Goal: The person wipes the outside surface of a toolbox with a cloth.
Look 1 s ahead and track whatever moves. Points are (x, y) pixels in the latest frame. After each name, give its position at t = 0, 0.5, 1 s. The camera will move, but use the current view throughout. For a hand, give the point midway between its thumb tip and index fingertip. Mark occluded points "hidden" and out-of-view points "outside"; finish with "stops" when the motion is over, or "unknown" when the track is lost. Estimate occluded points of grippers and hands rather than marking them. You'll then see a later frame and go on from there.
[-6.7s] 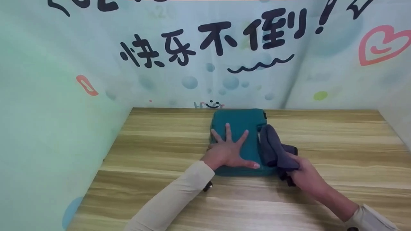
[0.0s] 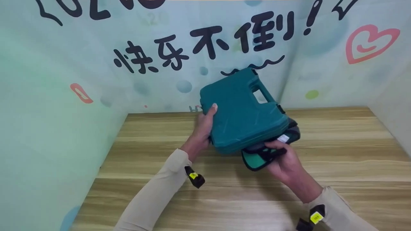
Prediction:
teal plastic toolbox: (243, 110) (255, 121) (251, 116)
dark gray and green cloth: (271, 148) (271, 152) (271, 156)
left hand: (210, 102) (221, 106) (216, 104)

